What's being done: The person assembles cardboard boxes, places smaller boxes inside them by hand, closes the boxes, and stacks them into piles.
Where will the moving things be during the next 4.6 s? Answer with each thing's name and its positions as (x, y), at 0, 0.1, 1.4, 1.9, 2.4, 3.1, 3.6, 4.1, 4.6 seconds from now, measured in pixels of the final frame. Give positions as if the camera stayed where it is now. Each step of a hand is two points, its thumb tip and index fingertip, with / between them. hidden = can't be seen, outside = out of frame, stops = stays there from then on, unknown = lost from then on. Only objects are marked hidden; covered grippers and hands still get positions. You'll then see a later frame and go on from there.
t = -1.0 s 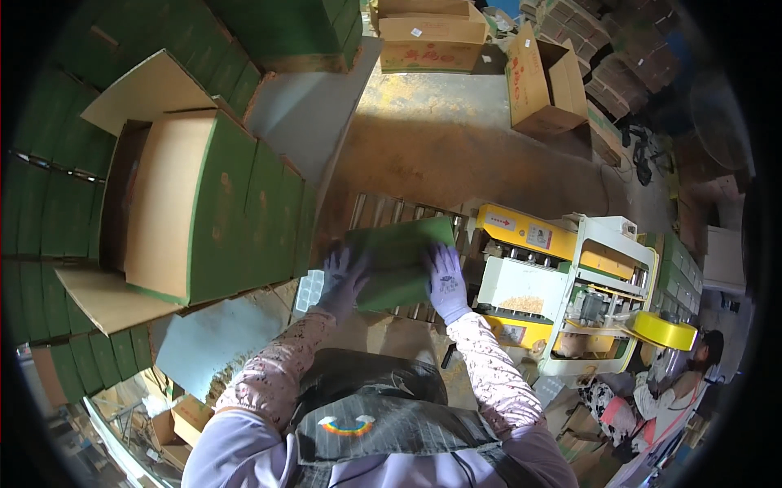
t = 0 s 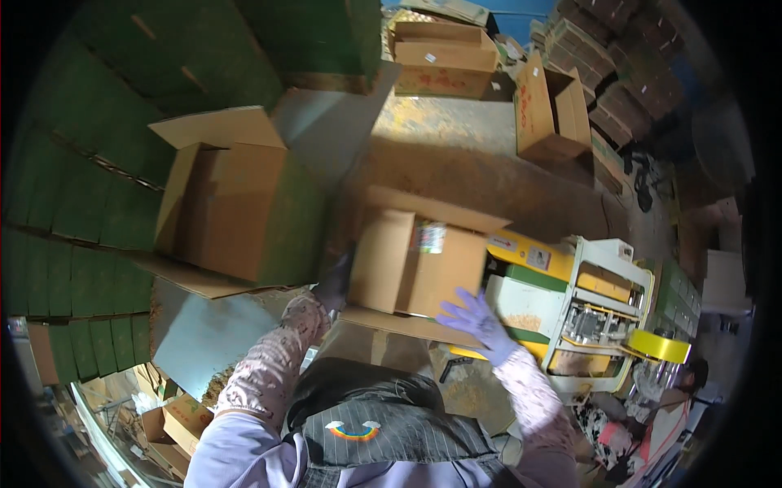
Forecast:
green cardboard box: (415, 266) (409, 275) (471, 288) hidden hidden hidden hidden hidden hidden
green cardboard box: (238, 210) (238, 210) (273, 216) (410, 289) (408, 280) (481, 289) hidden hidden hidden
green cardboard box: (312, 229) (312, 229) (312, 229) (312, 229) (312, 229) (316, 242) (403, 283) (430, 284) (496, 296)
green cardboard box: (324, 241) (324, 241) (324, 241) (324, 241) (324, 241) (324, 241) (324, 241) (324, 241) (261, 239)
left hand: (347, 255)/(358, 254) (362, 276)/(359, 268) (298, 236)/(333, 221) (370, 292)/(374, 277) (378, 289)/(374, 272) (314, 255)/(337, 246) (380, 293)/(386, 279) (403, 283)/(401, 271) (370, 342)/(372, 335)
right hand: (469, 328)/(452, 303) (458, 324)/(442, 305) (343, 319)/(308, 293) (440, 349)/(432, 320) (442, 298)/(442, 275) (384, 334)/(360, 308) (438, 312)/(459, 286) (448, 302)/(449, 277) (308, 300)/(296, 285)

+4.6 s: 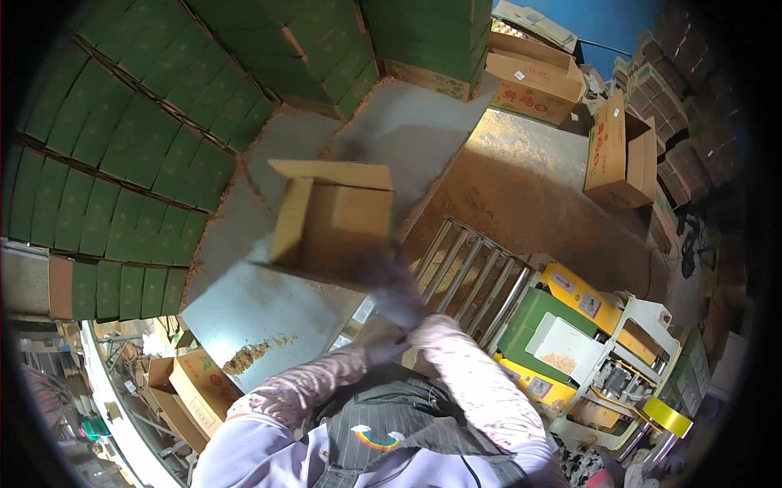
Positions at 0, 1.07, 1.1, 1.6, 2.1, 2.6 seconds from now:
green cardboard box: (336, 226) (493, 303) (489, 300) (512, 329) hidden hidden
tall stack of green cardboard boxes: (312, 55) (312, 55) (312, 55) (312, 55) (312, 55) outside
left hand: (409, 345)/(411, 339) (448, 295)/(445, 284) (456, 296)/(451, 287) (404, 231)/(406, 220) (287, 130)/(287, 120) (281, 123)/(284, 115)
right hand: (365, 294)/(356, 277) (494, 324)/(502, 299) (495, 325)/(503, 300) (410, 147)/(405, 124) (392, 99)/(387, 78) (370, 109)/(369, 76)

